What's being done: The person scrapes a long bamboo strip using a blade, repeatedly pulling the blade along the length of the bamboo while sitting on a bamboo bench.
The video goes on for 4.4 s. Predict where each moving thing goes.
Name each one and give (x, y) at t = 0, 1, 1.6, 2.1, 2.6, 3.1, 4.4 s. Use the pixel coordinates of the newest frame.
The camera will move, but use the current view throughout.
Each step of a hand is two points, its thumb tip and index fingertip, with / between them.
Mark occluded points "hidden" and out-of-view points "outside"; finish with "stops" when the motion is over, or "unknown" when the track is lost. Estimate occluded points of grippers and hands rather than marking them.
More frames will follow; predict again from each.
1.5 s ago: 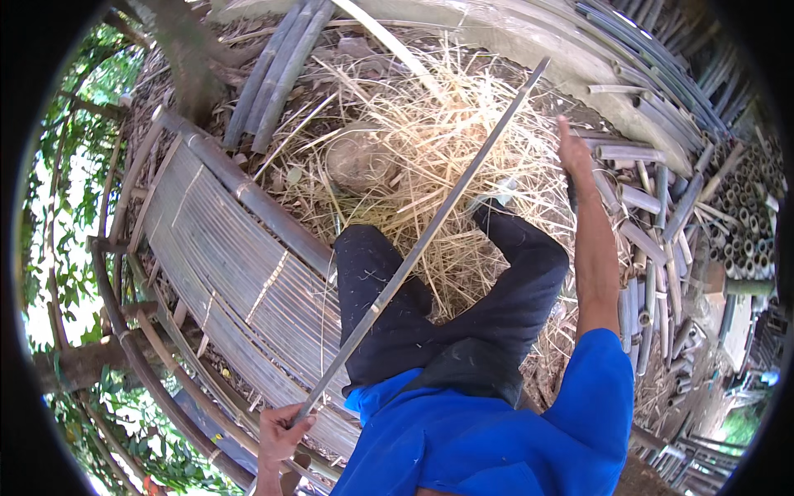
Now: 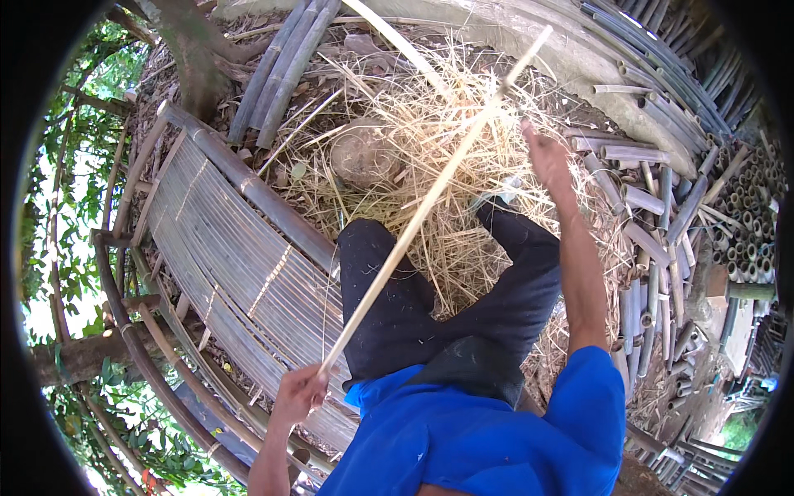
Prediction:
machete with dark handle: (521, 114) (466, 121) (443, 152) (385, 230) (453, 133) (395, 192) (408, 170)
long bamboo strip: (416, 226) (390, 226) (388, 260) (376, 241) (372, 242) (367, 243) (350, 246)
left hand: (326, 374)/(335, 369) (326, 375)/(329, 360) (346, 375)/(354, 361) (365, 274)/(378, 268) (360, 290)/(374, 280) (364, 291)/(369, 273) (354, 304)/(352, 277)
right hand: (524, 123)/(533, 143) (480, 142)/(498, 166) (416, 178)/(426, 193) (403, 253)/(437, 241) (458, 150)/(475, 178) (420, 219)/(448, 220) (431, 200)/(450, 209)

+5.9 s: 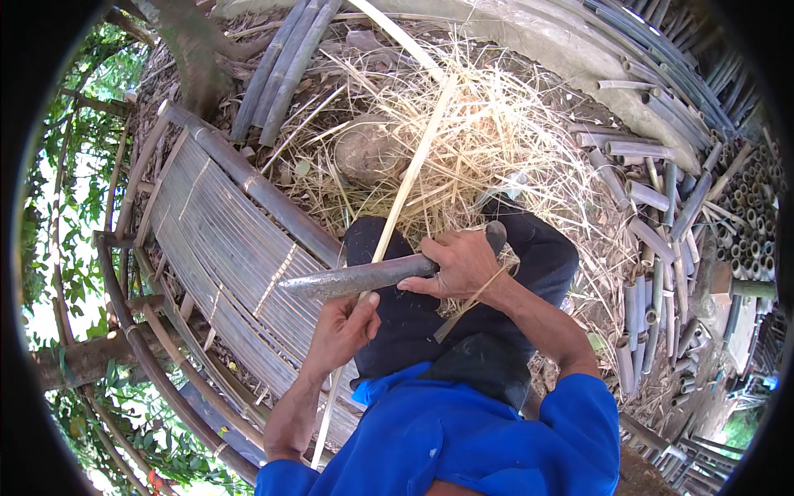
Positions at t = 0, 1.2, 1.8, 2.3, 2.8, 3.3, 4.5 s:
machete with dark handle: (385, 273) (421, 200) (470, 99) (368, 135) (395, 156) (439, 204) (393, 168)
long bamboo strip: (383, 242) (375, 247) (364, 254) (302, 351) (280, 302) (277, 241) (318, 234)
left hand: (377, 296)/(381, 274) (356, 295)/(371, 283) (348, 317)/(354, 303) (354, 367)/(333, 344) (228, 388)/(231, 351) (146, 285)/(180, 251) (200, 217)/(232, 204)
right hand: (407, 283)/(432, 256) (441, 219)/(476, 204) (468, 137)/(484, 160) (356, 165)/(369, 174) (372, 170)/(383, 181) (437, 222)/(439, 202) (393, 175)/(403, 168)

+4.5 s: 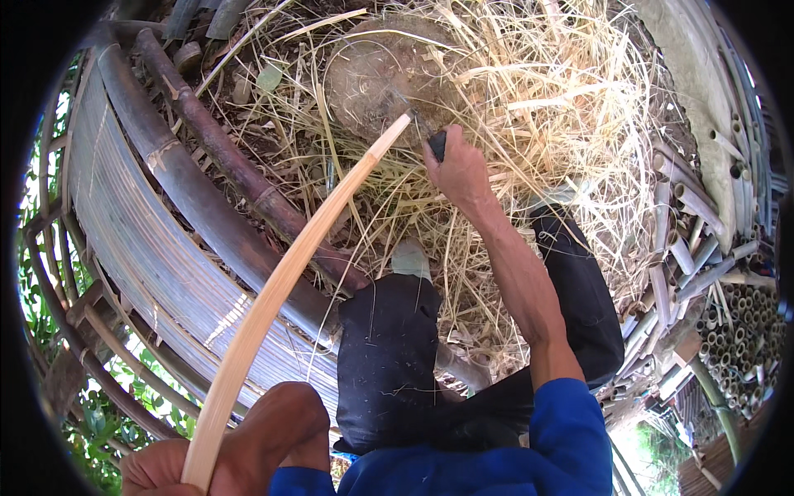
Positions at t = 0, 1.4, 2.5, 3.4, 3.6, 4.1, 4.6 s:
machete with dark handle: (424, 131) (521, 153) (483, 208) (473, 212) (486, 195) (463, 199) (498, 184)
long bamboo strip: (279, 283) (184, 443) (225, 434) (225, 434) (225, 434) (225, 434) hidden
right hand: (421, 146)/(441, 137) (500, 221)/(510, 224) (494, 282)/(512, 273) (496, 290)/(514, 280) (499, 280)/(517, 268) (491, 285)/(511, 278) (514, 260)/(529, 259)

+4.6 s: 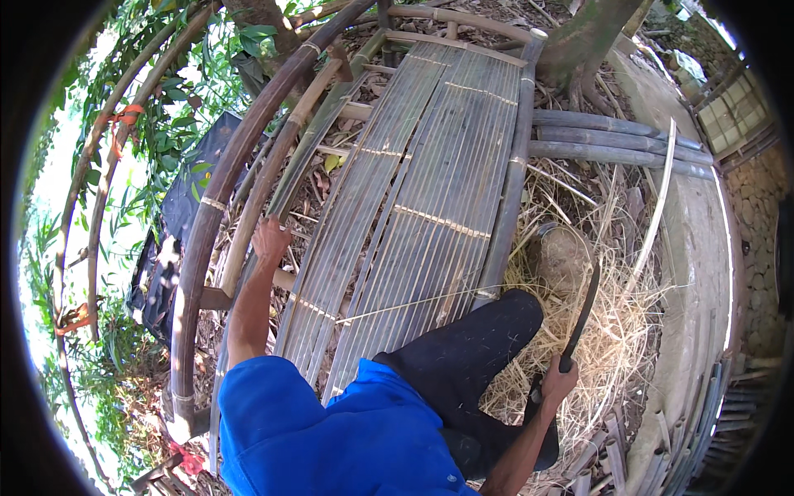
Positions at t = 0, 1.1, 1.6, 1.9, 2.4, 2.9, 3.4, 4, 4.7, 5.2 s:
machete with dark handle: (582, 316) (580, 327) (592, 345) (591, 344) (596, 333) (586, 317) (565, 290) (559, 271) (555, 247) (545, 332)
long bamboo strip: (270, 221) (408, 128) (471, 119) (527, 115) (650, 125) (646, 387) (623, 405) (623, 365) (597, 245) hidden
left hand: (285, 225)/(275, 218) (525, 97)/(509, 97) unknown
right hand: (559, 354)/(560, 362) (552, 359)/(556, 365) (559, 374)/(562, 376) (558, 373)/(561, 379) (561, 366)/(564, 370) (559, 355)/(582, 342) (538, 359)/(561, 358) (546, 311)/(560, 314) (541, 278)/(551, 283) (528, 368)/(541, 369)

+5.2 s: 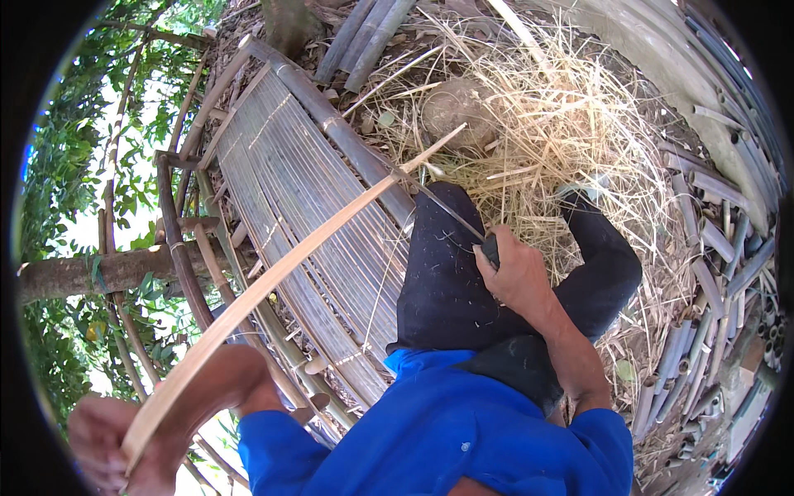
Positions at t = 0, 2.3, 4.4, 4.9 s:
machete with dark handle: (449, 212) (465, 142) (477, 136) (470, 123)
right hand: (473, 252)/(489, 237) (482, 167)/(495, 162) (476, 149)/(488, 146) (479, 152)/(489, 147)

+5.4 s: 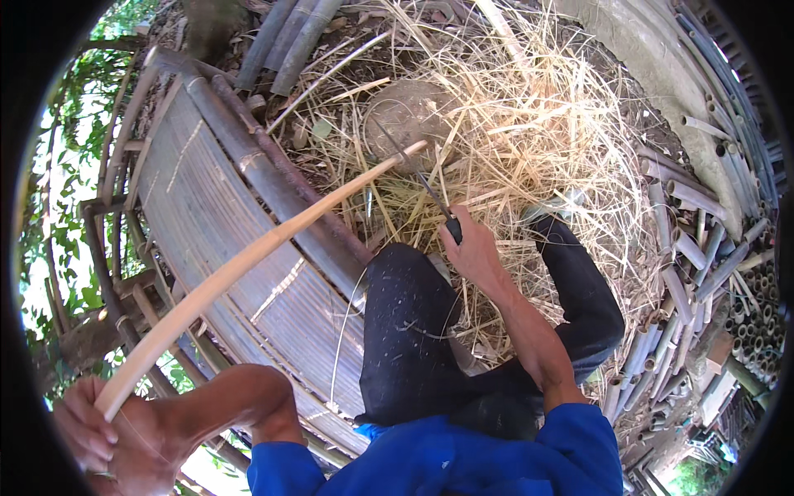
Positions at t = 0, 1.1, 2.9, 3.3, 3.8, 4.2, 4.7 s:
machete with dark handle: (422, 180) (280, 343) (260, 410) (386, 357) (395, 278) (396, 238) (448, 178)
long bamboo strip: (230, 273) (260, 449) (277, 429) (267, 438) (267, 398) (262, 355) (262, 312)
right hand: (443, 229)/(452, 213) (378, 376)/(382, 364) (377, 406)/(384, 395) (390, 361)/(394, 355) (398, 308)/(405, 298) (411, 257)/(416, 248) (454, 209)/(460, 198)

